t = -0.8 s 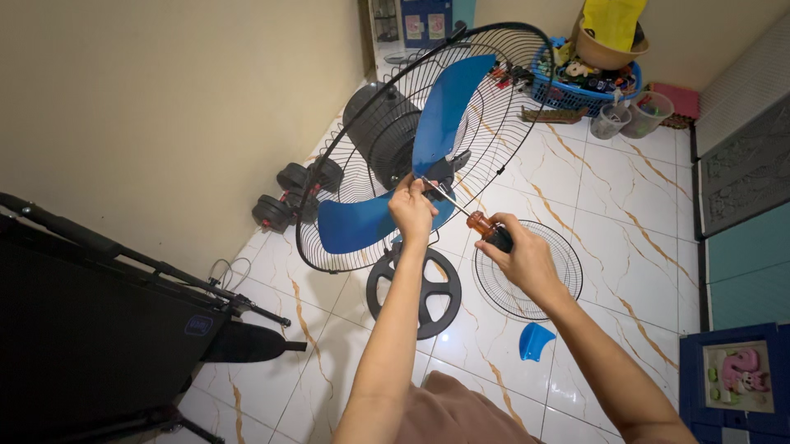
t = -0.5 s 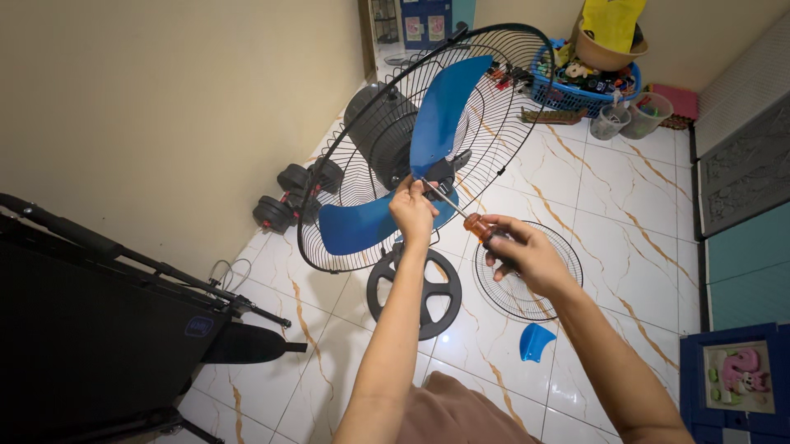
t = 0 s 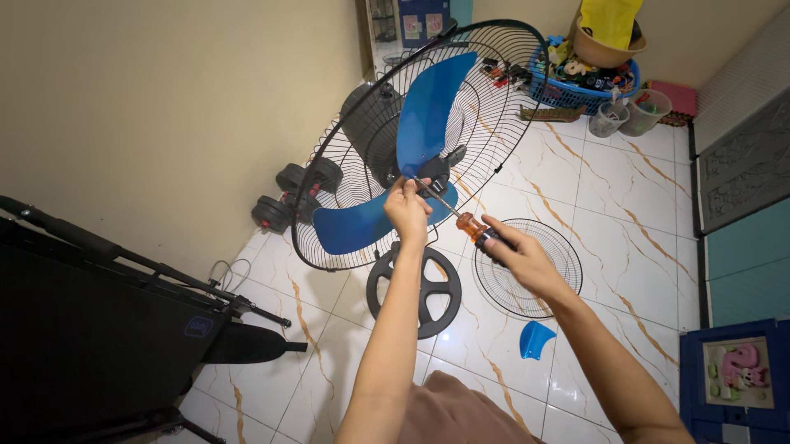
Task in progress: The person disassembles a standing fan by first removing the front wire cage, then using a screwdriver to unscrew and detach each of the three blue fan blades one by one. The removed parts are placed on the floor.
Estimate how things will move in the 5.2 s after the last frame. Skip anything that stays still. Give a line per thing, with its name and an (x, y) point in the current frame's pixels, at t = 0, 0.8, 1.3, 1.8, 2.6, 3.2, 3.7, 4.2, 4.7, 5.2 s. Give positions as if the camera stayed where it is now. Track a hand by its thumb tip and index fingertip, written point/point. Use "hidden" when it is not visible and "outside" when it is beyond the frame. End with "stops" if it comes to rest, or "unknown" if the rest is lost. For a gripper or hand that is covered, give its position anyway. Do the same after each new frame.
screwdriver with orange and black handle: (468, 223) (489, 203) (490, 154) (483, 139) (617, 247) outside (559, 430) (548, 416) stops
blue fan blade: (430, 111) (439, 111) (440, 113) (442, 122) (573, 217) (610, 392) (544, 394) (531, 388) stops
black fan blade hub: (433, 174) (437, 176) (437, 177) (439, 179) (377, 200) stops
left hand: (409, 179)/(416, 174) (414, 180)/(421, 175) (417, 182)/(420, 175) (422, 190)/(430, 189) (447, 261)/(450, 264) (493, 325)/(496, 331) (483, 351)/(490, 352) (472, 348)/(481, 353) (469, 346)/(481, 350) (483, 358)/(486, 355)
right hand: (485, 245)/(481, 218) (470, 228)/(482, 212) (459, 164)/(474, 152) (446, 149)/(467, 143) (579, 248)/(597, 250) (600, 428)/(614, 442) (541, 418)/(549, 426) (530, 409)/(537, 413) stops

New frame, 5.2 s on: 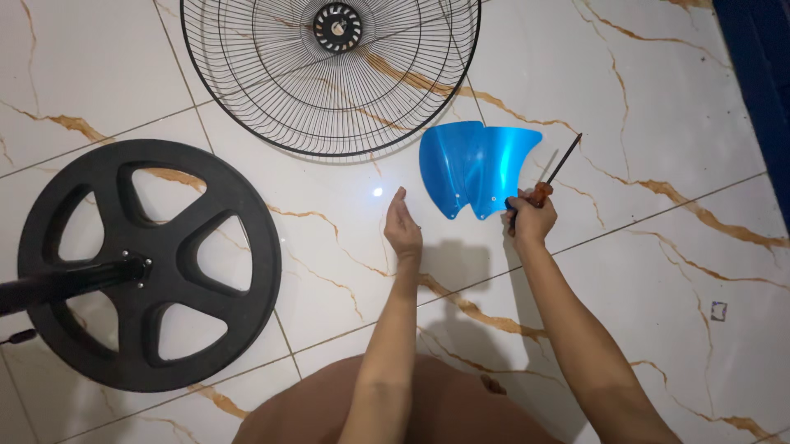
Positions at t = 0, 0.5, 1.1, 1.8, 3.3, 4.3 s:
screwdriver with orange and black handle: (543, 190) (545, 195) (546, 192) (542, 193) outside hidden
blue fan blade: (504, 166) (503, 167) (503, 163) (499, 163) (455, 233) (455, 233)
left hand: (400, 204)/(401, 190) (424, 202)/(424, 179) (426, 139)/(402, 110) (412, 206)/(398, 175) outside unknown
right hand: (511, 199)/(524, 195) (515, 203)/(529, 198) (517, 199)/(530, 195) (514, 203)/(526, 195) outside unknown

